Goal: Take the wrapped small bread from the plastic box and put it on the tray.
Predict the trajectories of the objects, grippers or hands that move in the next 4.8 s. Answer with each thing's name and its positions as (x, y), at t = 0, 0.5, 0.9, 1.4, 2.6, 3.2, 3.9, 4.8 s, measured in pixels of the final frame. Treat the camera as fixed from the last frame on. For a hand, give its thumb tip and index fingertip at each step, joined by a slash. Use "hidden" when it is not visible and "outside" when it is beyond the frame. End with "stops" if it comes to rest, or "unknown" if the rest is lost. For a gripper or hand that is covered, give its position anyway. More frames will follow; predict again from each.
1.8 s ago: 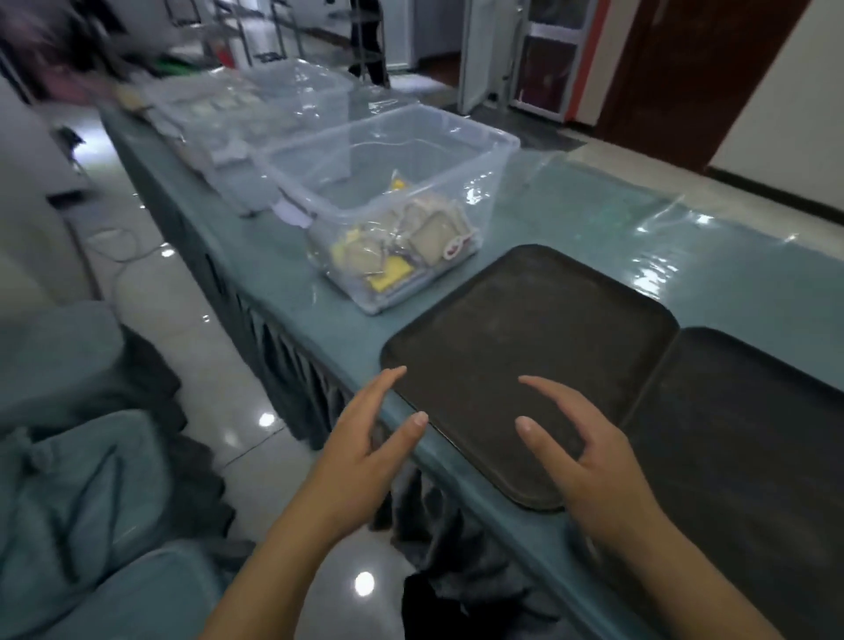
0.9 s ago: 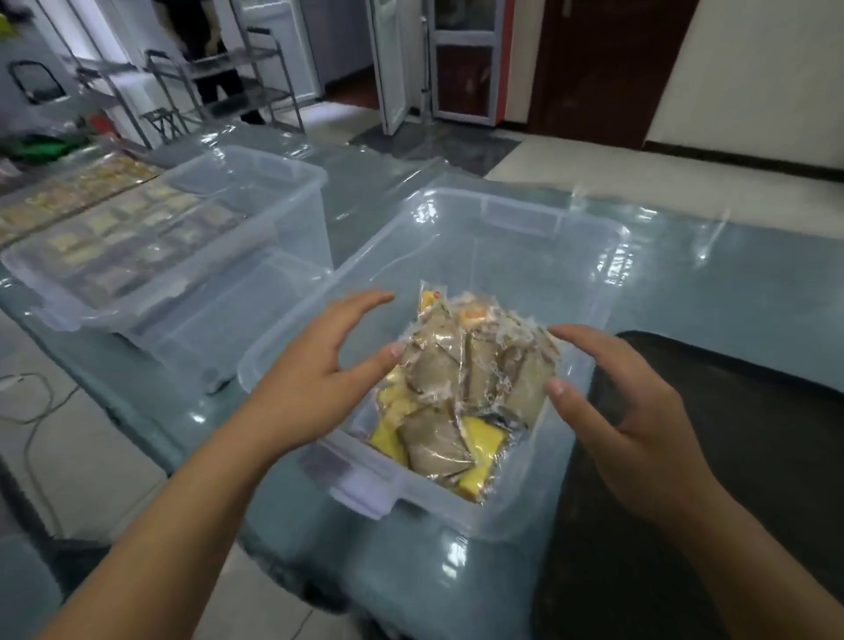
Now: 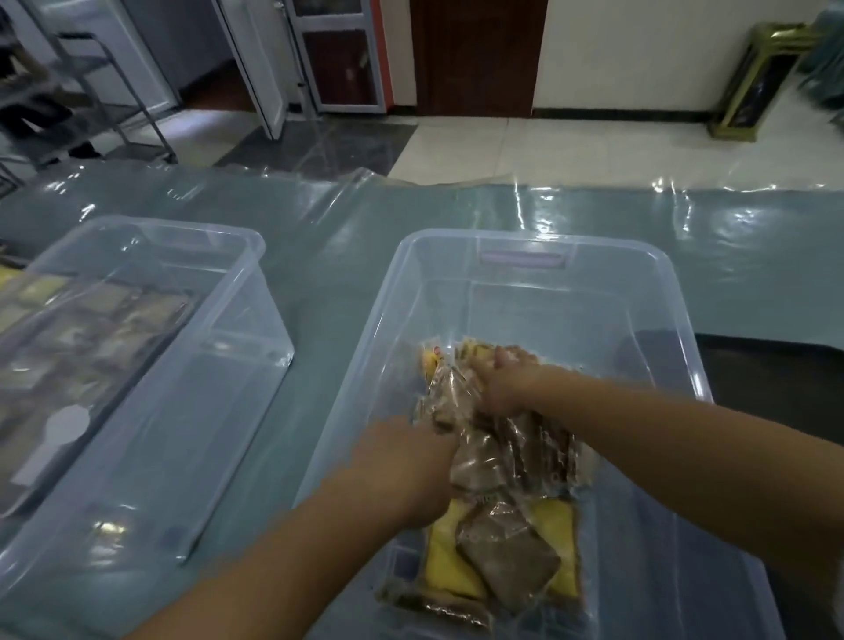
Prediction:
wrapped small bread: (430, 360) (430, 356) (430, 352) (431, 344) hidden hidden outside outside
wrapped small bread: (477, 354) (489, 348) (500, 342) (519, 333) hidden hidden hidden outside
left hand: (440, 469)/(453, 442) (439, 365)/(457, 348) (417, 381)/(433, 360) (451, 348)/(442, 324) unknown
right hand: (477, 413)/(465, 356) (478, 440)/(462, 387) (470, 413)/(459, 400) (528, 350)/(507, 334) unknown

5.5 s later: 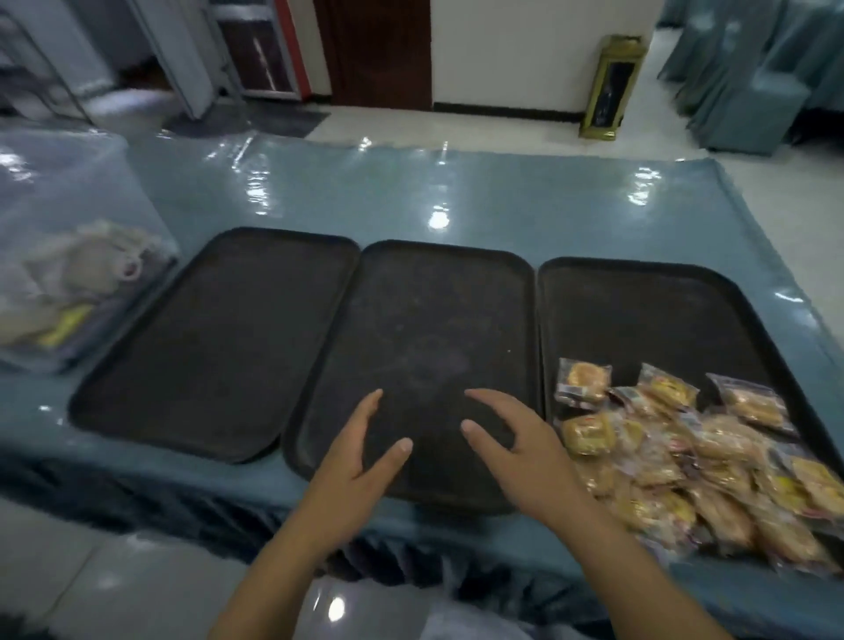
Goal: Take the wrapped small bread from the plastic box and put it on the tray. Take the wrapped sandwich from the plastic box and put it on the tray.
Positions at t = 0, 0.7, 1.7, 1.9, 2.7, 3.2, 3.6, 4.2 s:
wrapped brown sandwiches: hidden hidden (12, 270) (12, 270) (7, 268) (4, 309) (12, 310) outside
wrapped brown sandwiches: (99, 261) (99, 261) (99, 261) (99, 261) (99, 261) (89, 282) (45, 273) outside
left hand: (407, 440)/(383, 382) outside (7, 235)/(39, 213) (57, 251)/(87, 231) outside/(20, 232) outside/(26, 265) outside/(25, 277) outside
right hand: (464, 421)/(463, 388) (52, 391)/(48, 364) outside outside (13, 243)/(25, 208) (69, 252)/(86, 243) (29, 257)/(39, 252) outside

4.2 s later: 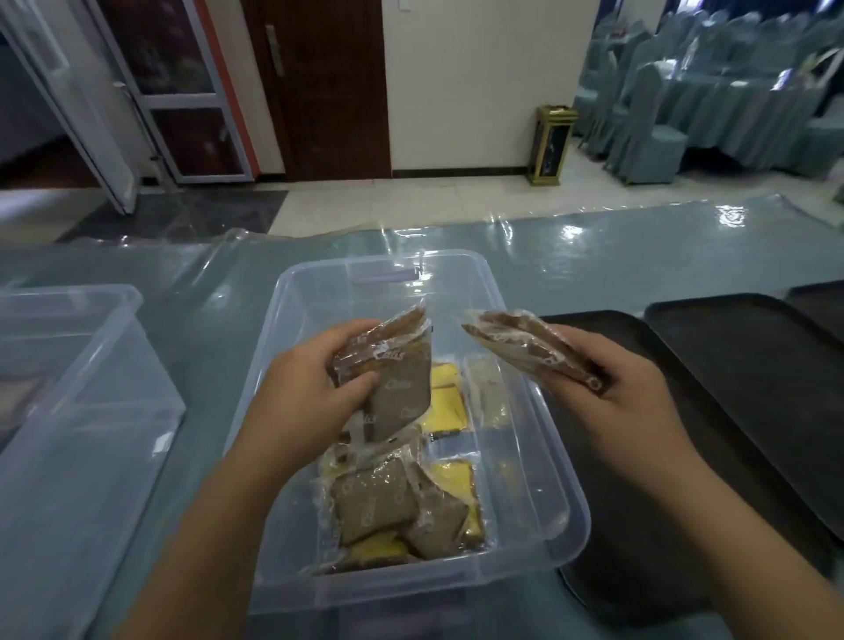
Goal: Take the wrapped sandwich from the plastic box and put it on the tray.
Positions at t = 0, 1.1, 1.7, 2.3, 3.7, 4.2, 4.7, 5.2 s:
wrapped brown sandwiches: (389, 369) outside outside outside outside stops
wrapped brown sandwiches: (530, 347) outside outside outside outside outside stops
left hand: (374, 378)/(382, 324) outside outside outside outside outside outside/(644, 614) (410, 495)/(374, 424)
right hand: (541, 373)/(531, 328) outside outside outside outside outside outside/(762, 518) (476, 462)/(446, 410)

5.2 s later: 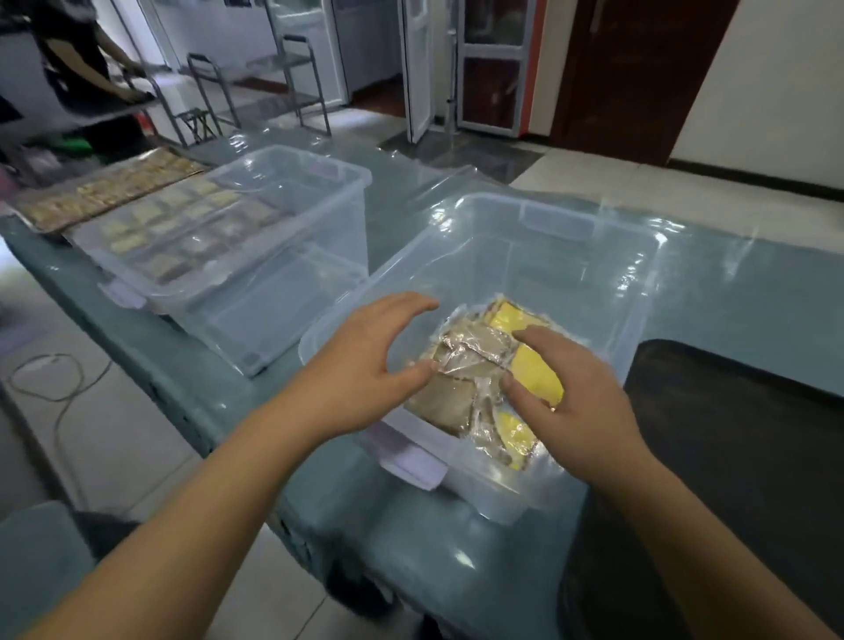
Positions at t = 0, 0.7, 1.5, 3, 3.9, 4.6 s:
wrapped brown sandwich pack: (471, 350) (468, 368) (465, 348) outside outside outside
wrapped brown sandwich pack: (446, 402) (454, 420) (489, 391) outside outside outside
left hand: (435, 362)/(439, 299) (476, 364)/(499, 323) (469, 352)/(476, 329) outside outside outside
right hand: (503, 378)/(508, 330) (449, 380)/(484, 393) (476, 375)/(490, 368) unknown

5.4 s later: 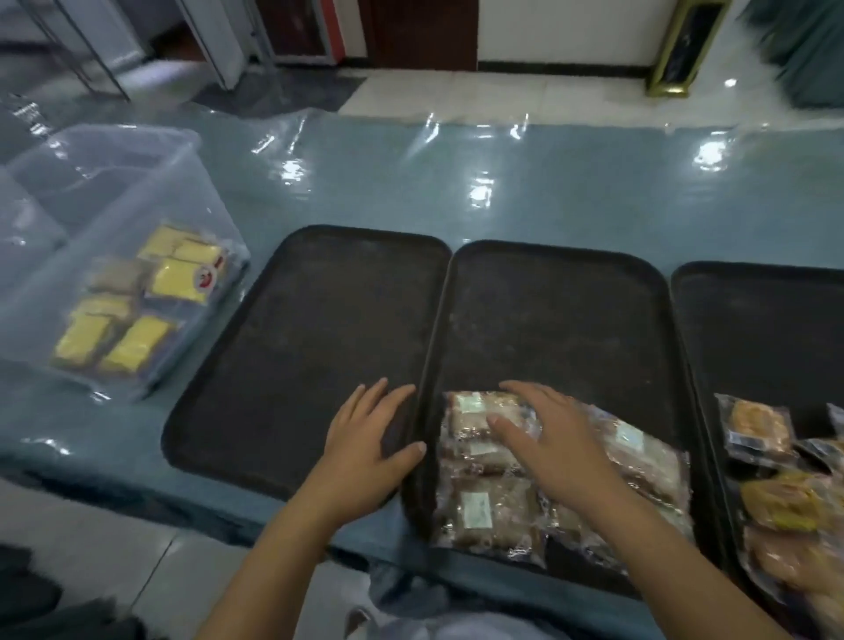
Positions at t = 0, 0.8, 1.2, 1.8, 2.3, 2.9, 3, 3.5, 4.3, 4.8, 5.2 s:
wrapped brown sandwich: (116, 276) (116, 276) (116, 276) (116, 276) (120, 273) (65, 251) (30, 219) outside (265, 455) (497, 381) (514, 374)
wrapped brown sandwich: (17, 351) (17, 351) (17, 351) (17, 351) (10, 349) outside outside outside (377, 626) (595, 409) (586, 393)
left hand: (421, 439)/(411, 378) outside outside (14, 257)/(50, 227) (100, 295)/(141, 256) (53, 260)/(102, 220) (20, 235)/(65, 185) outside (272, 472)/(318, 407) (485, 405)/(526, 359) (522, 409)/(541, 380)
right hand: (492, 414)/(497, 381) outside/(9, 327) outside outside outside/(18, 340) outside outside outside outside/(385, 607) (620, 431)/(606, 413) (582, 427)/(584, 406)

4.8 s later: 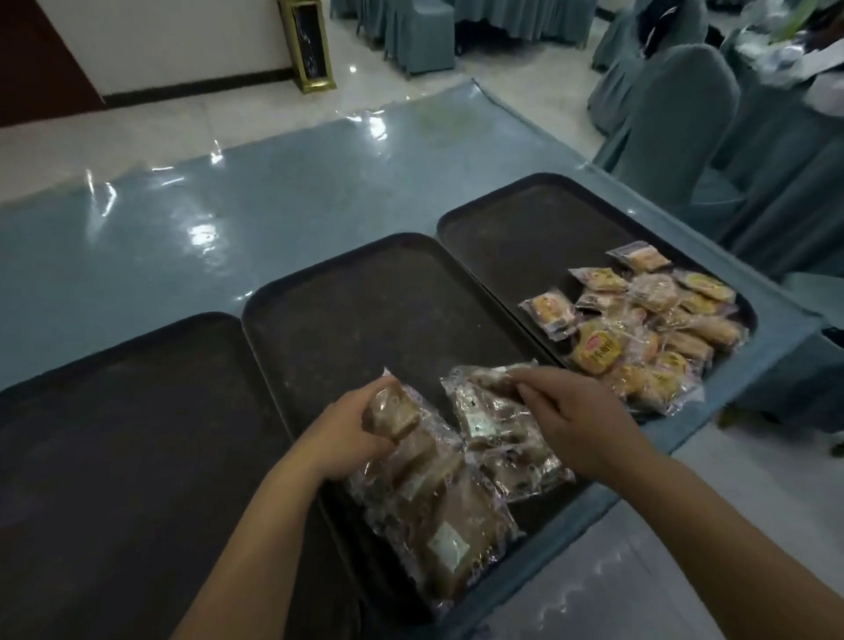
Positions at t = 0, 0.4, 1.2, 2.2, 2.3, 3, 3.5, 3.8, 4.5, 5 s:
wrapped brown sandwich: (393, 416) (397, 396) (426, 399) hidden hidden hidden hidden hidden hidden hidden
wrapped brown sandwich: (494, 381) (462, 366) (497, 358) hidden hidden hidden hidden hidden hidden hidden
left hand: (397, 444)/(399, 375) (424, 420)/(418, 382) (414, 535)/(369, 491) unknown
right hand: (521, 384)/(500, 377) (476, 396)/(462, 377) (465, 438)/(435, 426) unknown

